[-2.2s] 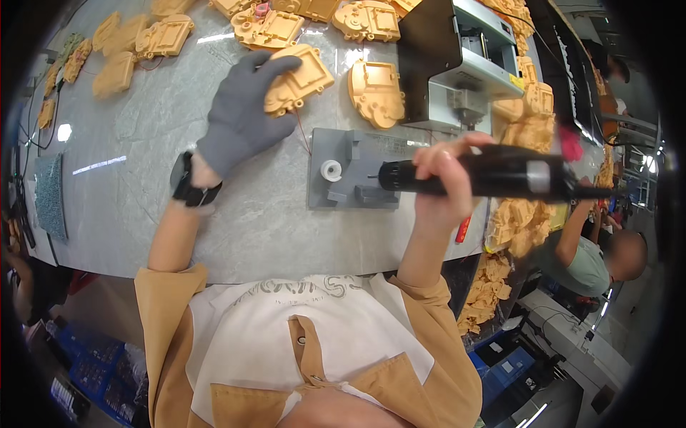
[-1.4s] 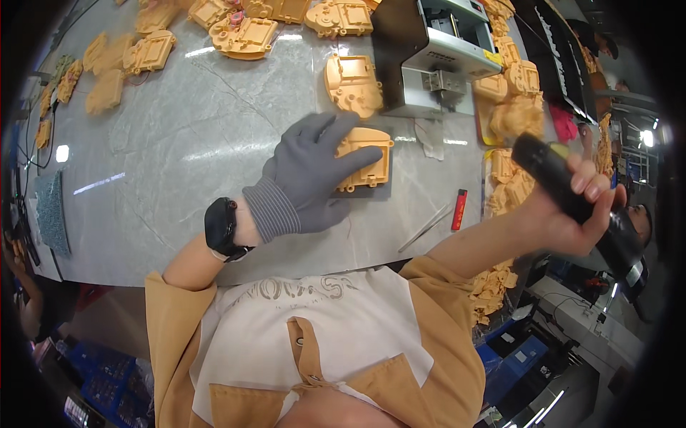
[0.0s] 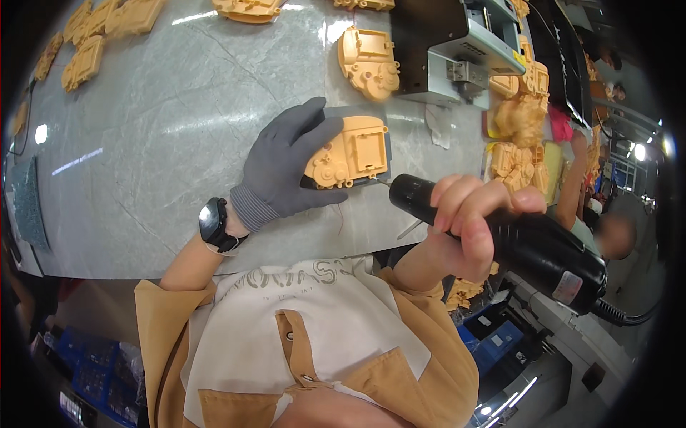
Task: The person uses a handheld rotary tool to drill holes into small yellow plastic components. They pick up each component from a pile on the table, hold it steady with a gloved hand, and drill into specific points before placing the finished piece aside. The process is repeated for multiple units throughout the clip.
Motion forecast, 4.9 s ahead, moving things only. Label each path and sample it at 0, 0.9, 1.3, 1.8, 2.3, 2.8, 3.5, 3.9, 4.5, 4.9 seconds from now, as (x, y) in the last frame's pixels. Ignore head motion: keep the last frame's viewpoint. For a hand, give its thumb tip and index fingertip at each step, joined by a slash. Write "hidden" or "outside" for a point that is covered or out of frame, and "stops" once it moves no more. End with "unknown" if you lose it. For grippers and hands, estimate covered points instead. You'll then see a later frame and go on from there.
black electric rotary driver: (504, 235) (568, 171) (542, 216) (560, 115) (461, 262) (433, 242) (407, 261) (392, 265) (396, 263) (429, 248)
right hand: (475, 228)/(531, 186) (563, 136)/(590, 137) (543, 189)/(582, 168) (533, 85)/(556, 79) (418, 253)/(509, 200) (373, 212)/(428, 180) (341, 238)/(408, 216) (341, 240)/(409, 214) (336, 237)/(402, 213) (388, 243)/(476, 204)

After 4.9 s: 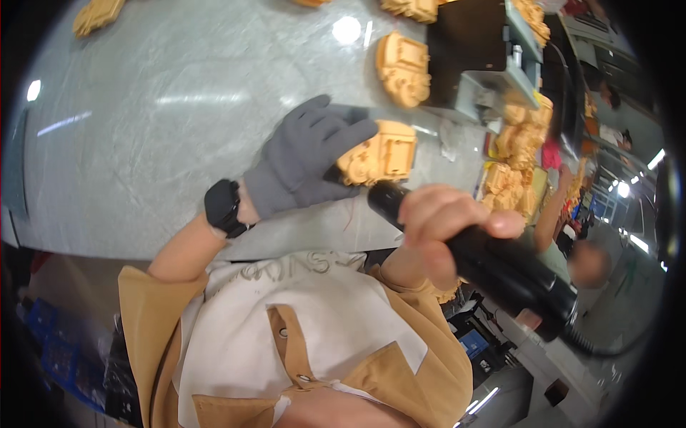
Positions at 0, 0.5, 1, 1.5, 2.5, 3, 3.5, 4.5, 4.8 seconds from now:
black electric rotary driver: (474, 253) (567, 181) (516, 239) (523, 181) (532, 265) (500, 204) (499, 194) (494, 204) (520, 278)
yellow plastic housing: (378, 153) (382, 156) (378, 154) (377, 153) (391, 148) (125, 274) hidden hidden hidden
yellow plastic housing: (403, 70) (403, 70) (403, 70) (403, 70) (403, 70) (403, 70) (406, 74) (381, 144) (385, 153)
left hand: (348, 183)/(374, 126) (354, 189)/(380, 126) (350, 185)/(371, 114) (352, 186)/(371, 113) (389, 161)/(378, 97) (117, 281)/(121, 267) (378, 54)/(430, 59) (370, 173)/(435, 112) (384, 185)/(434, 113)
right hand: (432, 245)/(517, 222) (555, 151)/(579, 151) (498, 226)/(554, 207) (487, 139)/(543, 127) (554, 278)/(580, 240) (500, 202)/(520, 181) (491, 170)/(515, 168) (496, 185)/(514, 180) (522, 310)/(552, 294)

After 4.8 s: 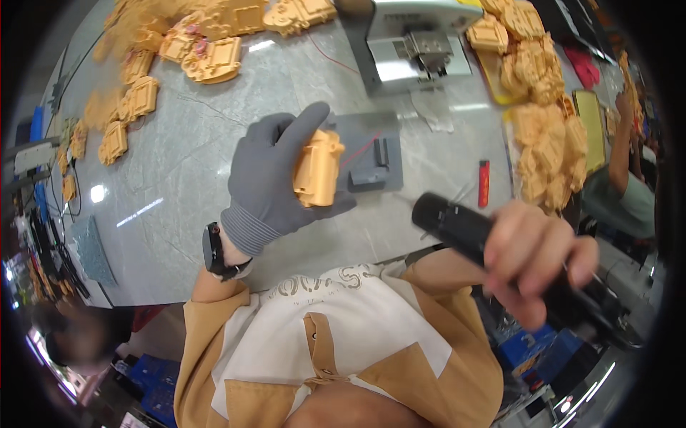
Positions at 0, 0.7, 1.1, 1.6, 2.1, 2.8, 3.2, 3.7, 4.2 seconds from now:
black electric rotary driver: (514, 259) (448, 370) (441, 334) (522, 42) (410, 263) (359, 227) (556, 131) (407, 237) (317, 264)
yellow plastic housing: (316, 169) (354, 155) (310, 170) (309, 172) (324, 166) stops
gray holding jig: (359, 155) (359, 155) (325, 163) stops
left hand: (338, 195)/(327, 108) (355, 179)/(366, 122) (321, 191)/(312, 138) (316, 202)/(285, 149) (317, 205)/(297, 149) (319, 205)/(298, 150) (319, 206)/(299, 153) (318, 205)/(298, 150) (324, 208)/(298, 147)
right hand: (528, 310)/(585, 272) outside (489, 391)/(524, 394) (502, 9)/outside (401, 285)/(465, 230) (339, 215)/(368, 166) (576, 101)/(603, 63) (399, 241)/(455, 177) (312, 268)/(324, 232)

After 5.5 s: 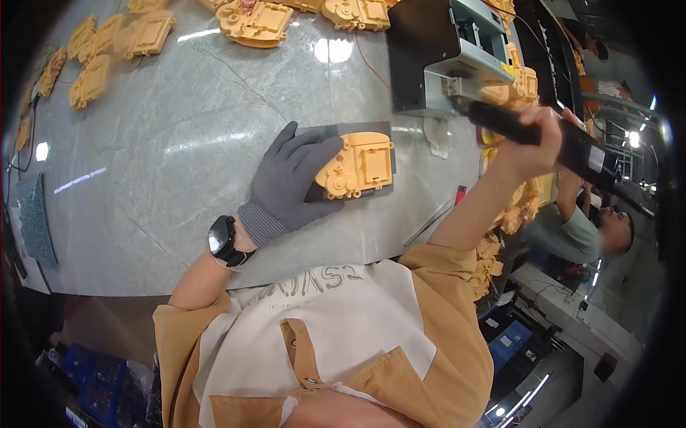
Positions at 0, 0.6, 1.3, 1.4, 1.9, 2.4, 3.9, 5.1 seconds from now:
black electric rotary driver: (544, 139) (480, 195) (430, 130) (439, 131) (450, 137) (469, 126) (488, 249) (551, 148)
yellow plastic housing: (91, 81) (91, 81) (91, 81) (91, 81) (91, 81) (91, 81) (341, 145) (338, 174)
gray holding jig: (350, 162) (350, 162) (350, 162) (350, 162) (350, 162) (350, 162) (350, 162) (338, 166)
left hand: (333, 201)/(340, 141) (338, 202)/(330, 133) (340, 203)/(333, 135) (340, 202)/(332, 134) (340, 199)/(332, 133) (348, 206)/(320, 124) (300, 146)/(324, 94) (330, 209)/(325, 144)
right hand: (553, 120)/(573, 113) (471, 190)/(534, 146) (416, 130)/(444, 78) (418, 115)/(467, 74) (454, 130)/(486, 76) (462, 124)/(481, 94) (503, 243)/(514, 226) (541, 118)/(561, 115)

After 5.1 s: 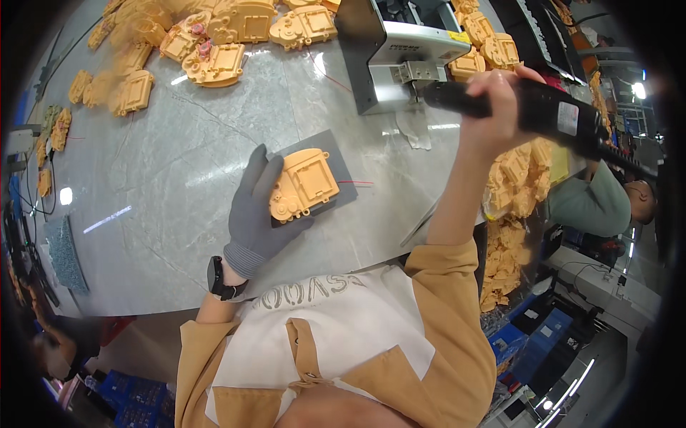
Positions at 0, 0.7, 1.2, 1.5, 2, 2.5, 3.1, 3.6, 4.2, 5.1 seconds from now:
black electric rotary driver: (520, 107) (440, 219) (434, 210) (428, 215) (426, 211) (406, 203) (530, 136) (458, 228) (403, 214) (396, 233)
yellow plastic housing: (303, 185) (323, 176) (320, 175) (320, 176) (319, 176) (321, 177) (319, 176) stops
gray holding jig: (312, 178) (330, 173) (322, 172) stops
left hand: (309, 219)/(284, 160) (319, 205)/(304, 157) (321, 209)/(305, 155) (320, 206)/(303, 157) (320, 206)/(302, 157) (322, 204)/(302, 159) (317, 207)/(301, 155) (318, 204)/(298, 159) (312, 241)/(316, 221) (293, 215)/(280, 215)
right hand: (497, 75)/(523, 65) (418, 215)/(461, 177) (422, 212)/(463, 170) (417, 219)/(459, 175) (415, 213)/(447, 168) (381, 196)/(421, 160) (529, 113)/(556, 90) (488, 241)/(520, 188) (443, 221)/(456, 161) (435, 267)/(470, 194)

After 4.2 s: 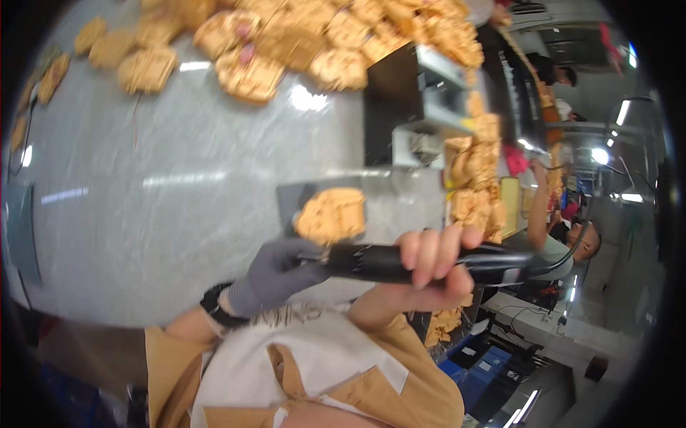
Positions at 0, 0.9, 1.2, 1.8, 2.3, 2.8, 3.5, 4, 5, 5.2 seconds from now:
black electric rotary driver: (434, 264) (430, 277) (444, 275) (434, 274) (431, 266) (444, 275) (441, 275) (439, 271) (465, 272) (457, 271)
left hand: (321, 275)/(326, 257) (315, 251)/(310, 250) (320, 254)/(314, 246) (325, 262)/(311, 250) (333, 269)/(325, 262) unknown
right hand: (460, 271)/(476, 236) (461, 298)/(487, 258) (486, 295)/(505, 256) (480, 296)/(496, 258) (460, 285)/(468, 229) (500, 292)/(506, 252) (496, 289)/(500, 250) (492, 282)/(498, 239) (485, 281)/(507, 239) (481, 275)/(502, 234)

